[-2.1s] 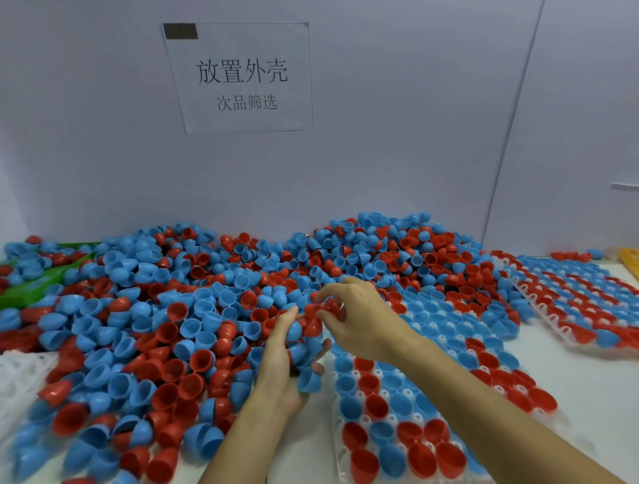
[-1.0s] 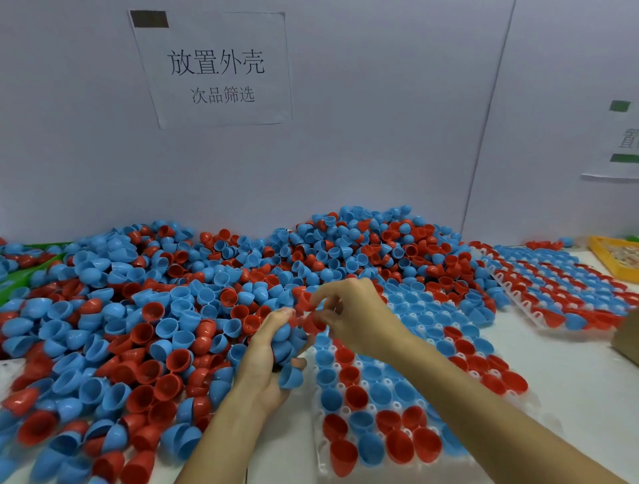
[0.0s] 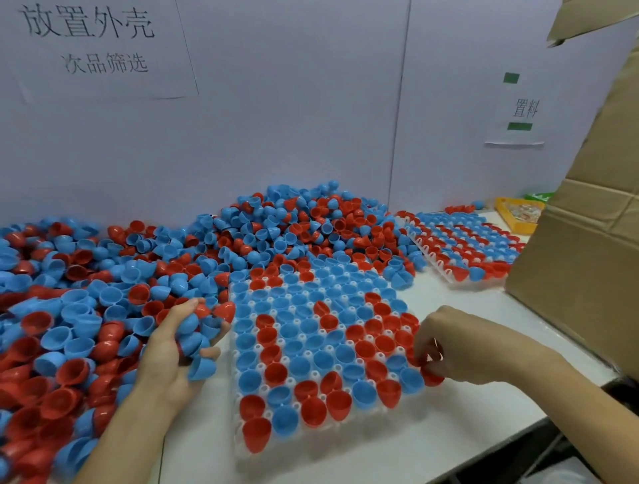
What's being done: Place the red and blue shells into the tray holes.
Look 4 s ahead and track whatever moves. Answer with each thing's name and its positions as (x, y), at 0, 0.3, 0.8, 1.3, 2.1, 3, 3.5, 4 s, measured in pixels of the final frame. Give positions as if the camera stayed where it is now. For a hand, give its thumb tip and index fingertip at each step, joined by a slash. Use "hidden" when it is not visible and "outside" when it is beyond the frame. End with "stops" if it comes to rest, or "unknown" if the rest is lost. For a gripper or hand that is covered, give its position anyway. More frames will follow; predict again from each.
handful of blue and red shells: (198, 336) (201, 336) (202, 336) (200, 336) (216, 344) (185, 339) (192, 324) hidden
pair of red shells: (220, 311) (219, 311) (224, 310) (238, 281) (249, 289) (446, 363) stops
left hand: (202, 299)/(208, 301) (206, 300)/(212, 300) (209, 300)/(219, 297) (206, 298)/(223, 290) (226, 306)/(242, 295) (194, 302)/(201, 294) (222, 318)/(213, 314) (230, 318)/(217, 290)
right hand: (416, 368)/(406, 359) (416, 361)/(405, 352) (237, 318)/(238, 290) (235, 281)/(232, 288) (258, 285)/(243, 288) (439, 357)/(437, 356) (436, 357)/(424, 347) (435, 357)/(429, 352)

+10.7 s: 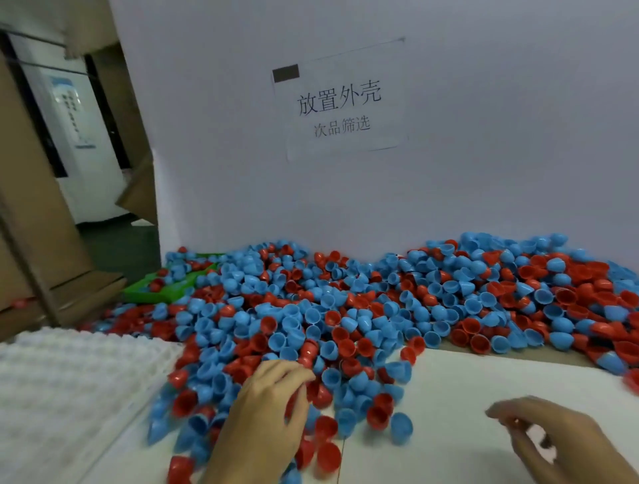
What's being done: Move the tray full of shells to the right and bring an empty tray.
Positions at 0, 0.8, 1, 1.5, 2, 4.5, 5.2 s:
empty white tray: (65, 399) (65, 399) outside outside (109, 368) hidden hidden

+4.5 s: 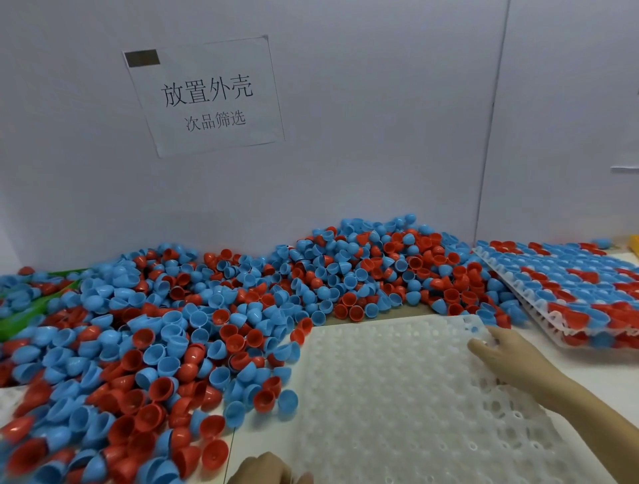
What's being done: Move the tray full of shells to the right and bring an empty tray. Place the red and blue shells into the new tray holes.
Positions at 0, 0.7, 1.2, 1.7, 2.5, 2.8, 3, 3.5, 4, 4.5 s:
empty white tray: hidden hidden (393, 403) (383, 364) stops
large handful of blue and red shells: hidden hidden hidden hidden hidden hidden hidden hidden (331, 249) (318, 258)

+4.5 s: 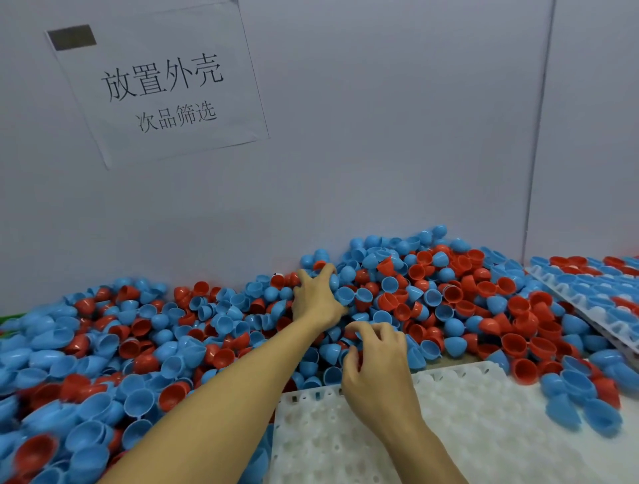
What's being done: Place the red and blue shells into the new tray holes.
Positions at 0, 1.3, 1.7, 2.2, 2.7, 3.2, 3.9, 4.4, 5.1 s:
large handful of blue and red shells: (319, 289) hidden (218, 444) (215, 433) (209, 431) (186, 420) (183, 419) (194, 417) (203, 421)
pair of blue shells: hidden hidden hidden (217, 380) (190, 391) (270, 358) (295, 423) (283, 423) (285, 420)
right hand: (351, 339)/(345, 316) (288, 338)/(267, 336) (226, 364)/(207, 363) (240, 377)/(221, 375) (213, 420)/(198, 398) (280, 347)/(277, 345) (306, 407)/(294, 406) (289, 403)/(287, 402) (291, 401)/(291, 393)

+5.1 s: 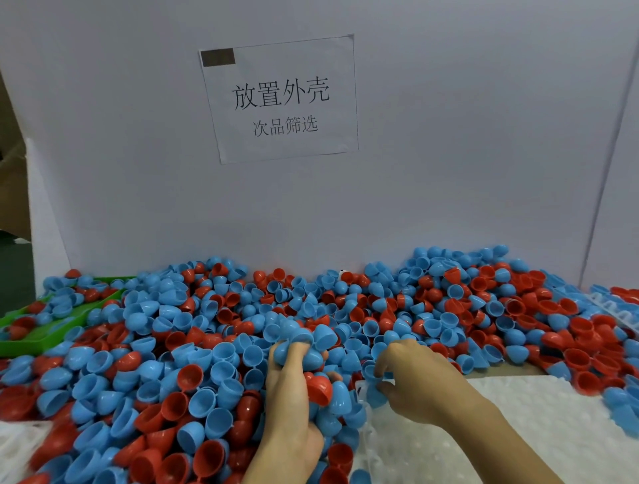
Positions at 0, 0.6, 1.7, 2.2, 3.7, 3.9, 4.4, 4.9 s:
large handful of blue and red shells: (316, 374) (317, 374) (343, 384) (333, 384) (325, 378) (326, 379) (331, 383) (339, 388)
pair of blue shells: hidden hidden (359, 329) (388, 333) (384, 398) (382, 398) (398, 397) (398, 397)
left hand: (306, 336)/(311, 336) (308, 334)/(313, 332) (343, 332)/(352, 333) (328, 329)/(343, 334) (316, 324)/(325, 328) (316, 324)/(326, 326) (325, 328)/(335, 332) (336, 332)/(343, 334)
right hand: (376, 375)/(373, 369) (367, 344)/(357, 341) (362, 331)/(346, 321) (387, 331)/(378, 320) (375, 401)/(363, 388) (374, 390)/(364, 384) (370, 352)/(368, 356) (356, 342)/(347, 339)

